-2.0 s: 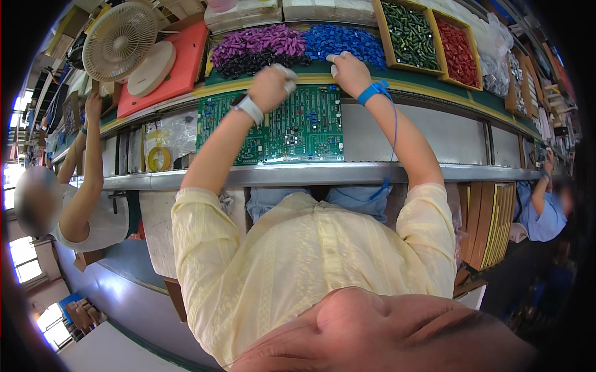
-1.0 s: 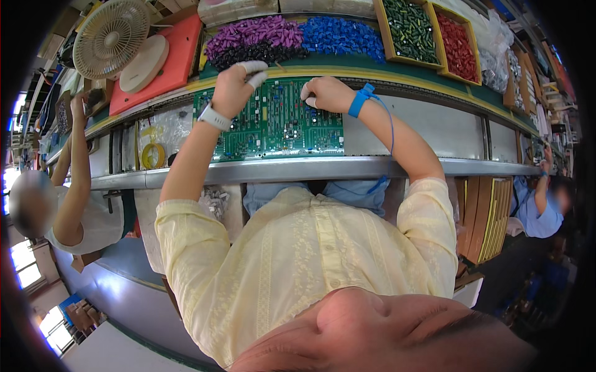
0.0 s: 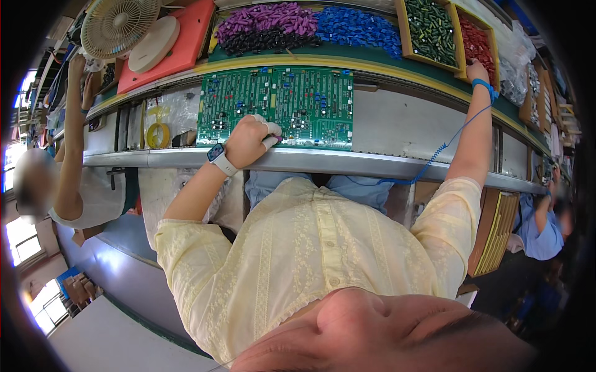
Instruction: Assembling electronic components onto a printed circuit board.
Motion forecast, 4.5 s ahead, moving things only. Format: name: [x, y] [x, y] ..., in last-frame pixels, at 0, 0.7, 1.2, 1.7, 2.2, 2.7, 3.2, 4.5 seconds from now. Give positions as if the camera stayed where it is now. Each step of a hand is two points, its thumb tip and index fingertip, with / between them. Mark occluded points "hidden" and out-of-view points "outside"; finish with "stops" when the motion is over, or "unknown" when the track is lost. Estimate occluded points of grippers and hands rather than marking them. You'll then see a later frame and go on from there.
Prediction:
red capacitor: hidden hidden [371, 123] [356, 130] stops
dark green capacitor: hidden hidden hidden hidden hidden hidden [426, 33] [329, 106]
left hand: [276, 140]/[277, 135] [276, 143]/[279, 139] [281, 144]/[286, 140] [285, 148]/[288, 139] [287, 150]/[291, 141] [285, 152]/[289, 139] [287, 132]/[291, 121] [300, 116]/[305, 111]
right hand: [468, 63]/[472, 58] [477, 65]/[478, 59] [375, 132]/[370, 120] [357, 137]/[356, 130] [359, 140]/[358, 131] [394, 84]/[394, 74] [424, 34]/[425, 27] [326, 111]/[322, 103]

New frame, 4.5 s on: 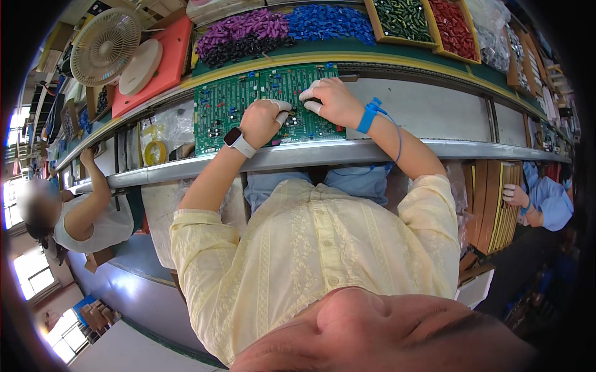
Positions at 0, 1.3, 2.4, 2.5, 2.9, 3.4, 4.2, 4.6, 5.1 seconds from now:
small grey connector: hidden hidden hidden hidden [208, 158] [314, 117] [319, 131] stops
white rectangular component: hidden hidden hidden hidden hidden hidden [469, 172] [390, 121] [366, 112]
left hand: [284, 115]/[288, 110] [171, 191]/[167, 187] [116, 167]/[118, 167] [133, 170]/[134, 169] [208, 154]/[202, 142] [309, 125]/[307, 110] [311, 136]/[314, 129] [297, 133]/[301, 110] [229, 134]/[212, 113]
right hand: [308, 106]/[303, 99] [310, 106]/[306, 101] [460, 208]/[459, 209] [461, 214]/[461, 213] [456, 216]/[456, 215] [453, 217]/[453, 215] [473, 181]/[471, 167] [398, 126]/[390, 113] [366, 121]/[359, 108]

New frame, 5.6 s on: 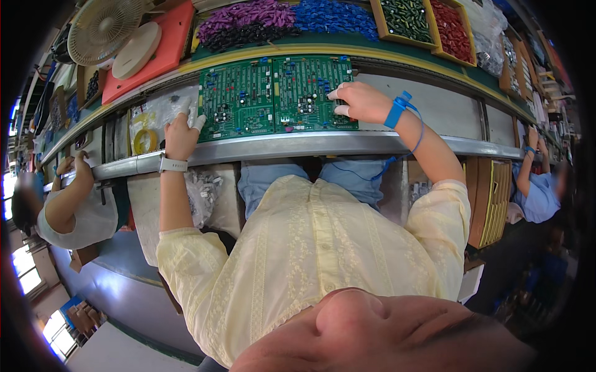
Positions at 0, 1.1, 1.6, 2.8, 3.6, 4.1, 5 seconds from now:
left hand: [202, 118]/[188, 100] [204, 117]/[192, 100] [206, 117]/[195, 99] [259, 47]/[262, 38] [271, 43]/[267, 36] [248, 70]/[249, 61] [260, 87]/[259, 85]
right hand: [339, 111]/[332, 98] [335, 112]/[334, 102] [335, 112]/[334, 103] [304, 32]/[308, 29] [271, 85]/[267, 83] [272, 79]/[270, 75] [287, 49]/[284, 45]

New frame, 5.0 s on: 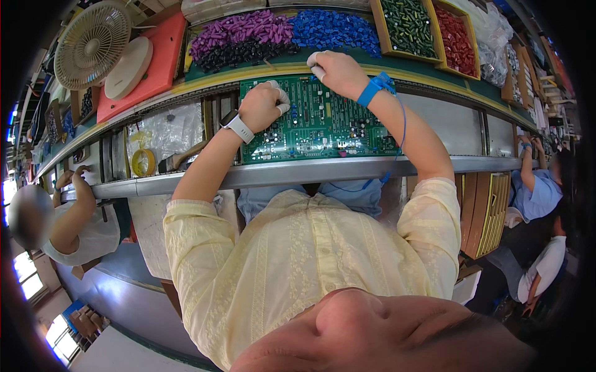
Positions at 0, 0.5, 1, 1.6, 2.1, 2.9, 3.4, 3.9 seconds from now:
purple capacitor: hidden hidden hidden hidden hidden [252, 128] [260, 154] hidden
left hand: [285, 107]/[284, 106] [290, 111]/[288, 107] [273, 99]/[275, 88] [238, 86]/[237, 79] [246, 34]/[242, 30] [250, 129]/[252, 120] [254, 158]/[258, 153] [257, 158]/[264, 154]
right hand: [316, 67]/[312, 63] [302, 85]/[299, 81] [296, 98]/[291, 96] [295, 102]/[291, 100] [319, 82]/[314, 77] [448, 56]/[452, 50] [448, 57]/[452, 53] [440, 52]/[443, 47]

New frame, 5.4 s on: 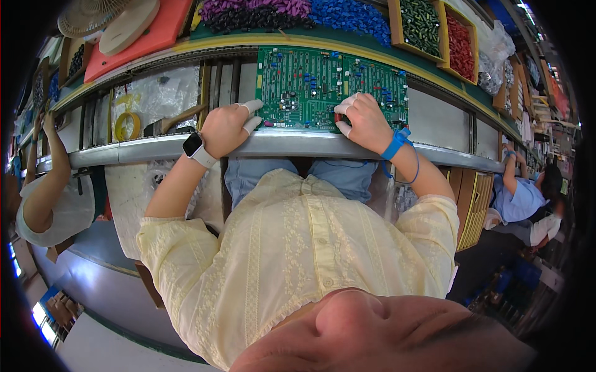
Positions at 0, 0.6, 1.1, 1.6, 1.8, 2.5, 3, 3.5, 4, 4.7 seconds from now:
dark green capacitor: hidden hidden hidden [417, 23] [379, 32] [317, 89] [306, 92] [304, 92] [309, 91] hidden
left hand: [257, 120]/[257, 105] [258, 120]/[259, 107] [284, 54]/[286, 46] [321, 55]/[323, 47] [333, 54]/[338, 40] [282, 100]/[285, 92] [287, 102]/[292, 97] [290, 106]/[300, 98] [244, 106]/[249, 86] [162, 191]/[161, 191]
right hand: [342, 121]/[340, 114] [342, 123]/[339, 111] [405, 26]/[407, 15] [412, 23]/[414, 17] [380, 37]/[374, 31] [318, 95]/[313, 89] [312, 96]/[307, 92] [310, 93]/[307, 90] [311, 94]/[308, 91] [339, 101]/[335, 87]

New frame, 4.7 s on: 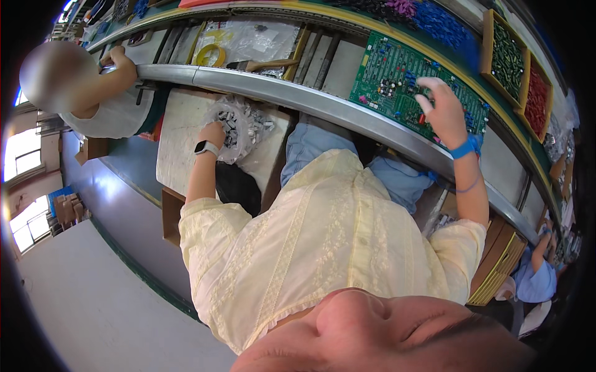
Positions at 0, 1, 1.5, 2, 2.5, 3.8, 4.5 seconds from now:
small grey connector: hidden hidden [327, 73] [359, 88] [361, 94] [365, 93] hidden
white rectangular component: hidden hidden hidden hidden [485, 256] [418, 105] hidden
left hand: [220, 128]/[219, 129] [226, 115]/[224, 112] [330, 82]/[334, 67] [358, 92]/[365, 84] [356, 96]/[362, 91] [349, 90]/[360, 73] [296, 76]/[295, 59]
right hand: [421, 100]/[421, 85] [417, 264]/[422, 263] [462, 233]/[466, 232] [461, 241]/[465, 243] [487, 251]/[489, 249] [417, 112]/[414, 96] [357, 125]/[368, 107]

